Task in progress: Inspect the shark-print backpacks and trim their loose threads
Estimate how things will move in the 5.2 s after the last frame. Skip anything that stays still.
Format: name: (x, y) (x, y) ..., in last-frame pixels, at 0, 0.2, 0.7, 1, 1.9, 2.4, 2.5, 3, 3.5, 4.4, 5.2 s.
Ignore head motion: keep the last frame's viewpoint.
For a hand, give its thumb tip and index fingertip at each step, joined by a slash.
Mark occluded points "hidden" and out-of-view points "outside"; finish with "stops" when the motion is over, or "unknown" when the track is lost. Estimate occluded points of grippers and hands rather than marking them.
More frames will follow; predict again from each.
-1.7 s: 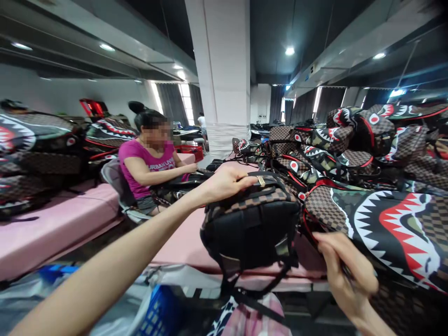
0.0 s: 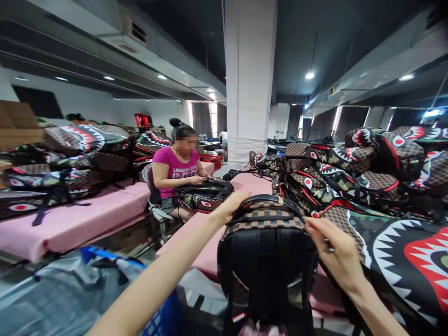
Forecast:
checkered shark-print backpack: (266, 266) (261, 265) (249, 267) (254, 267) (258, 242) (265, 252) (263, 256) (259, 256) (264, 252) (262, 240) (269, 247)
small thread snips: (328, 245) (233, 233) hidden hidden hidden hidden hidden hidden hidden (292, 209) (305, 216)
right hand: (311, 234)/(299, 223) (243, 226)/(242, 227) (244, 231)/(246, 219) (291, 241)/(283, 222) (287, 201)/(285, 204) (268, 209)/(264, 206) (259, 213)/(256, 212) (248, 209)/(259, 214) (254, 206)/(265, 211) (277, 211)/(276, 212) (290, 223)/(286, 215)

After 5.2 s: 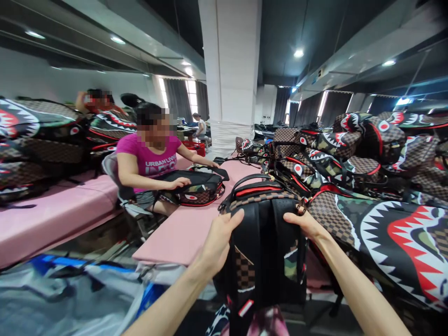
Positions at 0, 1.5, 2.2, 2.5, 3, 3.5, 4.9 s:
checkered shark-print backpack: (262, 247) (252, 281) (253, 283) (253, 280) (253, 282) (248, 284) (249, 287)
small thread snips: (301, 208) hidden (279, 277) (282, 286) (285, 298) (283, 296) (278, 326)
left hand: (247, 208)/(252, 219) (240, 262)/(248, 264) (231, 266)/(247, 271) (227, 282)/(242, 288) (223, 300)/(238, 305) (209, 325)/outside (228, 307)/(219, 282)

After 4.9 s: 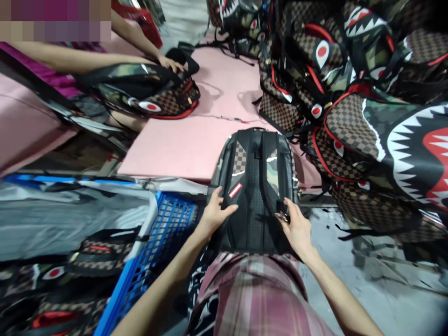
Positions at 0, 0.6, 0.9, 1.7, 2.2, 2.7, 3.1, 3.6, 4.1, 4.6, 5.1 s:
checkered shark-print backpack: (255, 191) (262, 164) (262, 157) (258, 162) (258, 163) (258, 171) (255, 173) (259, 184) (259, 184) (257, 188) (256, 188)
small thread snips: (283, 215) (305, 144) (293, 144) (305, 110) (300, 97) (300, 116) (299, 129) (297, 137) (295, 141) (305, 176) (308, 184)
left hand: (236, 206)/(223, 189) (242, 143)/(235, 127) (243, 132)/(235, 117) (237, 96)/(237, 105) unknown
right hand: (276, 218)/(276, 204) (294, 141)/(296, 135) (286, 140)/(291, 135) (294, 113)/(294, 118) (289, 104)/(294, 109) unknown

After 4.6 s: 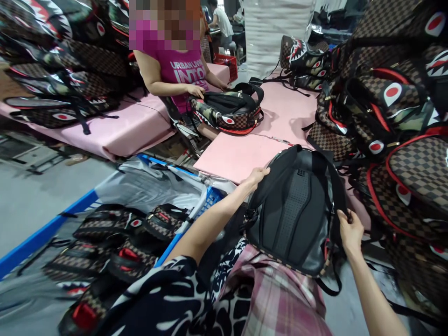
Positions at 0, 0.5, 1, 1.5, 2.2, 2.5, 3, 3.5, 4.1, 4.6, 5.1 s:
small thread snips: (349, 217) (351, 226) (365, 230) (316, 177) (309, 199) (311, 202) (314, 211) (312, 207) (320, 190) (323, 188) hidden
left hand: (272, 169)/(269, 175) (269, 168)/(270, 172) (262, 159)/(260, 161) (299, 175)/(302, 174) (307, 169)/(302, 169) unknown
right hand: (340, 211)/(344, 210) (341, 222)/(342, 219) (355, 223)/(358, 222) (320, 179)/(313, 175) (310, 188)/(313, 195) (310, 192)/(313, 199) (315, 202)/(312, 205) (315, 199)/(312, 203) (325, 192)/(314, 189) (324, 189)/(315, 186) (309, 185)/(311, 185)

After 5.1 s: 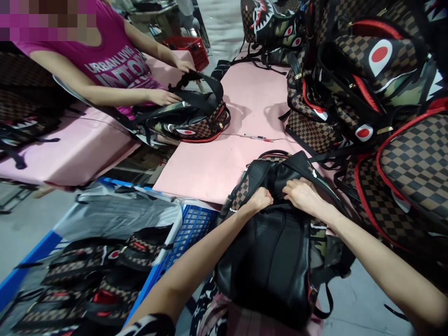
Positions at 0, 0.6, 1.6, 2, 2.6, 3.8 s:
checkered shark-print backpack: (273, 238) (272, 237) (268, 240) (274, 238) (277, 223) (273, 222)
left hand: (271, 202)/(272, 203) (271, 200)/(272, 203) (264, 184)/(263, 201) (261, 218)/(261, 219) (257, 249)/(254, 250) (261, 222)/(267, 213)
right hand: (286, 197)/(288, 196) (282, 195)/(284, 197) (286, 198)/(284, 196) (292, 220)/(291, 216) (280, 243)/(279, 246) (288, 226)/(286, 223)

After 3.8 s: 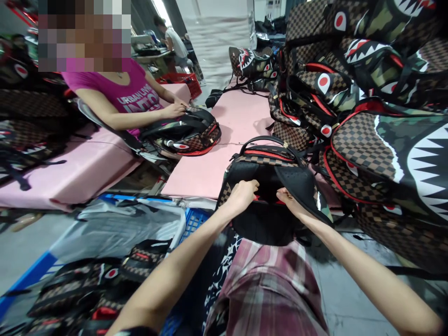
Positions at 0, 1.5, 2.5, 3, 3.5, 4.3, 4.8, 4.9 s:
small thread snips: hidden hidden (293, 172) (289, 182) (351, 241) (302, 262) (293, 257) (291, 257)
left hand: (258, 191)/(262, 187) (252, 196)/(255, 198) (262, 161)/(261, 163) (262, 161)/(265, 162) (267, 267)/(271, 265) (278, 251)/(278, 249) stops
right hand: (278, 193)/(277, 194) (266, 199)/(265, 201) (289, 171)/(287, 169) (285, 188)/(286, 191) (334, 239)/(327, 239) (297, 263)/(304, 249) (296, 261)/(293, 255) (295, 260)/(293, 253)

